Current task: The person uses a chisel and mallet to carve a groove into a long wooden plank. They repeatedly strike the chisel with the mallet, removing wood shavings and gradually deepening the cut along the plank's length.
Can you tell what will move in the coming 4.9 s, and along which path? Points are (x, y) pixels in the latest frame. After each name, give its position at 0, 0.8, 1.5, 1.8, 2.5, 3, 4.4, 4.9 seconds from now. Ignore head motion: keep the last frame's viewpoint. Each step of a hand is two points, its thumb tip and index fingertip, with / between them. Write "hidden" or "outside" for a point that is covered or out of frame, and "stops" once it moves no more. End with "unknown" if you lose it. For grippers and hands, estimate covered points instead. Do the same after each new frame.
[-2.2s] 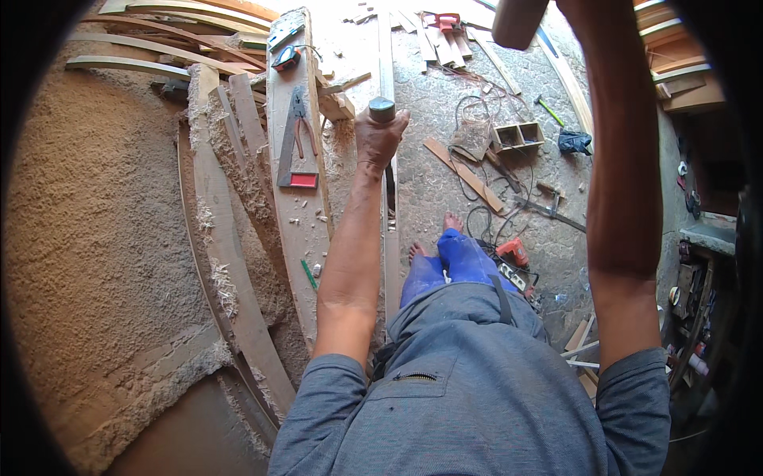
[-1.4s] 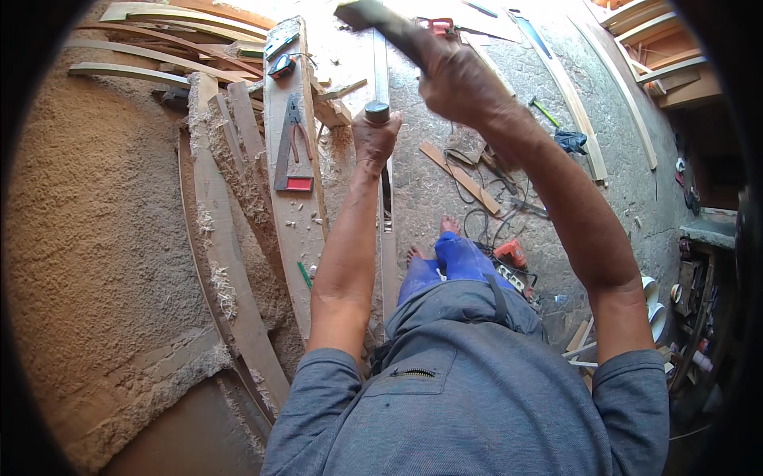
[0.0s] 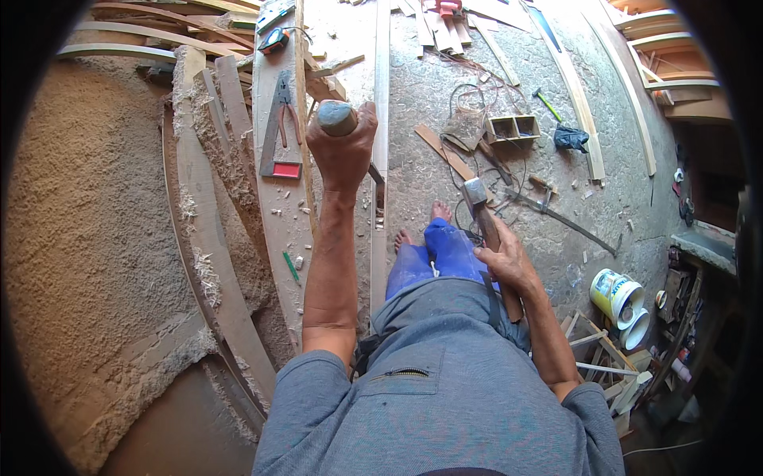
wooden-handled chisel: (341, 124) (359, 121) (373, 120) (384, 103) (377, 152) (390, 123) (390, 102) (376, 113)
metal-headed mallet with wooden handle: (488, 226) (415, 137) (426, 123) (518, 14) (488, 196) (508, 229) (496, 230) (480, 181)
left hand: (372, 107)/(359, 118) (410, 123)/(395, 109) (402, 112)/(389, 107) (409, 101)/(399, 109) (399, 139)/(386, 144) (423, 105)/(415, 105) (418, 102)/(403, 102) (402, 113)/(387, 115)
right hand: (479, 253)/(488, 217) (448, 169)/(427, 121) (449, 158)/(431, 102) unknown

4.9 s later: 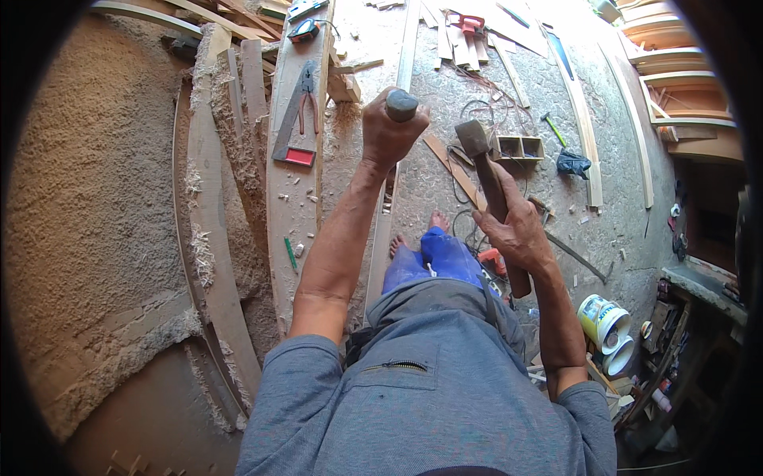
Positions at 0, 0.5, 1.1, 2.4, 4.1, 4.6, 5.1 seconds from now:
wooden-handled chisel: (401, 109) (394, 127) hidden (396, 132) (414, 132) (340, 188) (357, 153)
metal-headed mallet with wooden handle: (491, 186) (441, 139) (430, 134) (468, 154) (511, 279) (488, 279) (503, 284)
left hand: (425, 113)/(411, 113) (429, 120)/(420, 106) (421, 112)/(412, 101) (414, 129)/(401, 125) (437, 106)/(426, 114) (361, 189)/(352, 192) (384, 147)/(374, 149)
right hand: (478, 216)/(490, 161) (460, 172)/(451, 116) (454, 173)/(442, 115) (474, 195)/(476, 132) (502, 284)/(504, 279) (483, 276)/(481, 284) (494, 285)/(494, 288)

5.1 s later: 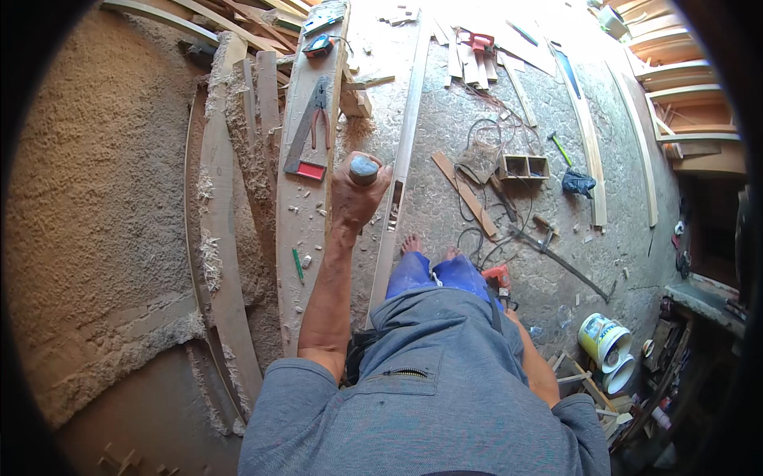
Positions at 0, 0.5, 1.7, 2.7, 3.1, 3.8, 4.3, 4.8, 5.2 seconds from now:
wooden-handled chisel: (364, 173) (384, 132) (406, 154) (410, 155) (412, 155) (410, 127) (415, 171) (422, 190) (427, 153)
metal-headed mallet with wooden handle: (504, 301) (506, 297) (481, 210) (437, 159) (520, 142) (620, 127) (484, 204) (472, 195) (463, 171)
left hand: (389, 168)/(380, 170) (418, 126)/(404, 134) (433, 151)/(415, 146) (435, 137)/(429, 126) (437, 155)/(422, 151) (436, 133)/(422, 135) (447, 168)/(436, 157) (449, 179)/(441, 173) (452, 147)/(440, 139)
right hand: (496, 302)/(496, 305) (501, 303)/(503, 304) (478, 246)/(495, 187) (462, 200)/(452, 146) (507, 196)/(529, 118) (568, 159)/(608, 88) (492, 232)/(500, 178) (492, 229)/(485, 182) (485, 208)/(478, 157)

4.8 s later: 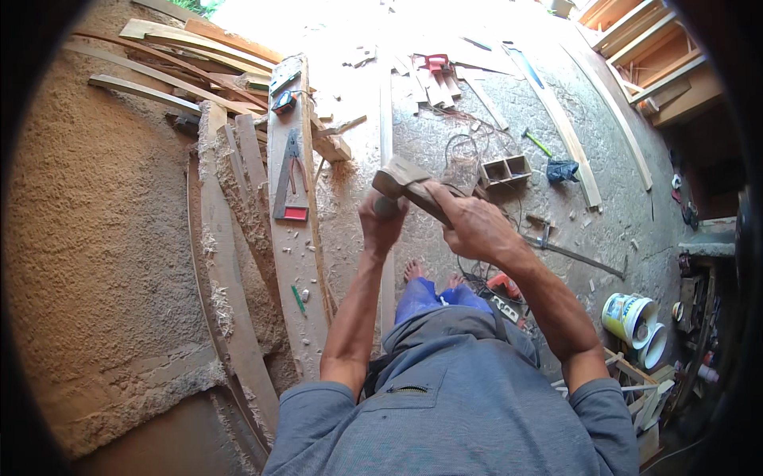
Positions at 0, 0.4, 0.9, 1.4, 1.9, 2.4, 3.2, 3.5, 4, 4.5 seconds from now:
wooden-handled chisel: (385, 207) (387, 174) (388, 143) (383, 178) (365, 148) (355, 149) (373, 150) (376, 156) hidden hidden
metal-headed mallet with wooden handle: (424, 199) (411, 179) (496, 246) (517, 295) (504, 284) (494, 290) (497, 278) (476, 230) (406, 169) (403, 167)
left hand: (408, 192)/(398, 188) (405, 162)/(392, 158) (396, 143)/(395, 147) (399, 175)/(397, 171) (401, 143)/(373, 124) (384, 132)/(371, 143) (392, 147)/(381, 147) (396, 153)/(385, 152) (398, 152)/(385, 143) (395, 156)/(384, 145)
right hand: (451, 225)/(433, 184) (441, 208)/(422, 163) (495, 261)/(493, 235) (510, 311)/(512, 299) (501, 303)/(504, 282) (490, 308)/(494, 288) (494, 297)/(494, 278) (473, 255)/(475, 213) (433, 193)/(413, 147) (425, 193)/(407, 149)

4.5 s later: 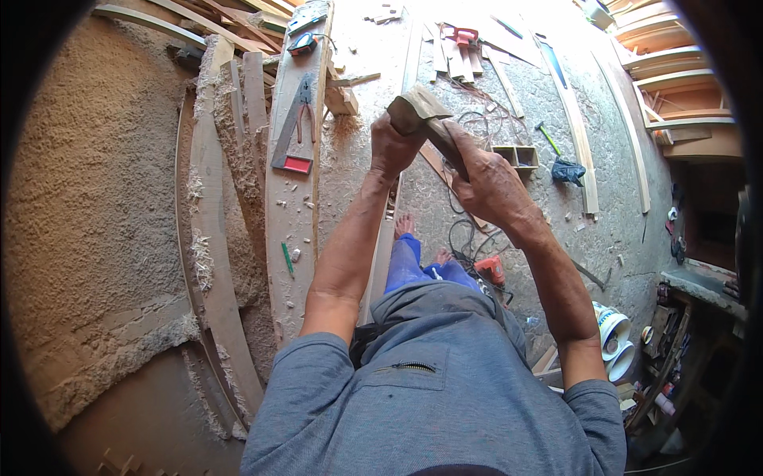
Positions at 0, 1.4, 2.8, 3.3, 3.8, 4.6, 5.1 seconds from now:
wooden-handled chisel: hidden (407, 118) (396, 227) (417, 206) (424, 132) (397, 110) (406, 112)
metal-headed mallet with wooden handle: (442, 139) (667, 103) (472, 190) (518, 261) (512, 272) (505, 259) (490, 154)
left hand: (429, 124)/(420, 111) (425, 124)/(414, 120) (422, 212)/(410, 214) (440, 190)/(430, 193) (452, 104)/(446, 106) (428, 110)/(417, 114) (431, 117)/(417, 113)
right hand: (460, 172)/(452, 121) (649, 23)/(644, 29) (470, 209)/(478, 168) (507, 275)/(508, 262) (500, 284)/(504, 271) (493, 277)/(496, 262) (487, 200)/(507, 133)

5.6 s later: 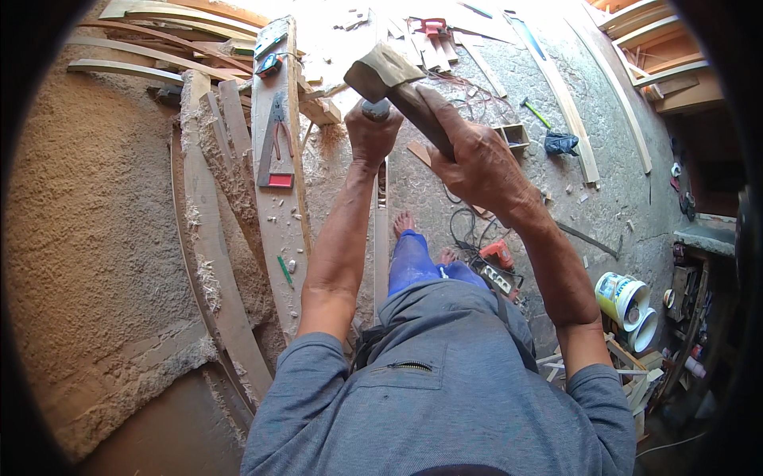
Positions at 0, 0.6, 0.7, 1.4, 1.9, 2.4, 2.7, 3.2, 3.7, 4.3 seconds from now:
wooden-handled chisel: (376, 111) (377, 113) (374, 114) (379, 113) (372, 123) (379, 207) (382, 119) (387, 108) (341, 108) (367, 108)
metal-headed mallet with wooden handle: (417, 112) (434, 85) (534, 22) hidden (570, 2) (465, 186) (486, 226) (497, 258) (485, 228) (487, 230)
left hand: (398, 110)/(387, 111) (401, 111)/(387, 114) (398, 112)/(384, 115) (401, 112)/(387, 114) (397, 119)/(382, 122) (404, 187)/(390, 193) (400, 111)/(391, 117) (410, 73)/(403, 78) (372, 94)/(360, 104) (392, 98)/(378, 105)
right hand: (442, 153)/(428, 92) (451, 138)/(449, 55) (488, 74)/outside unknown

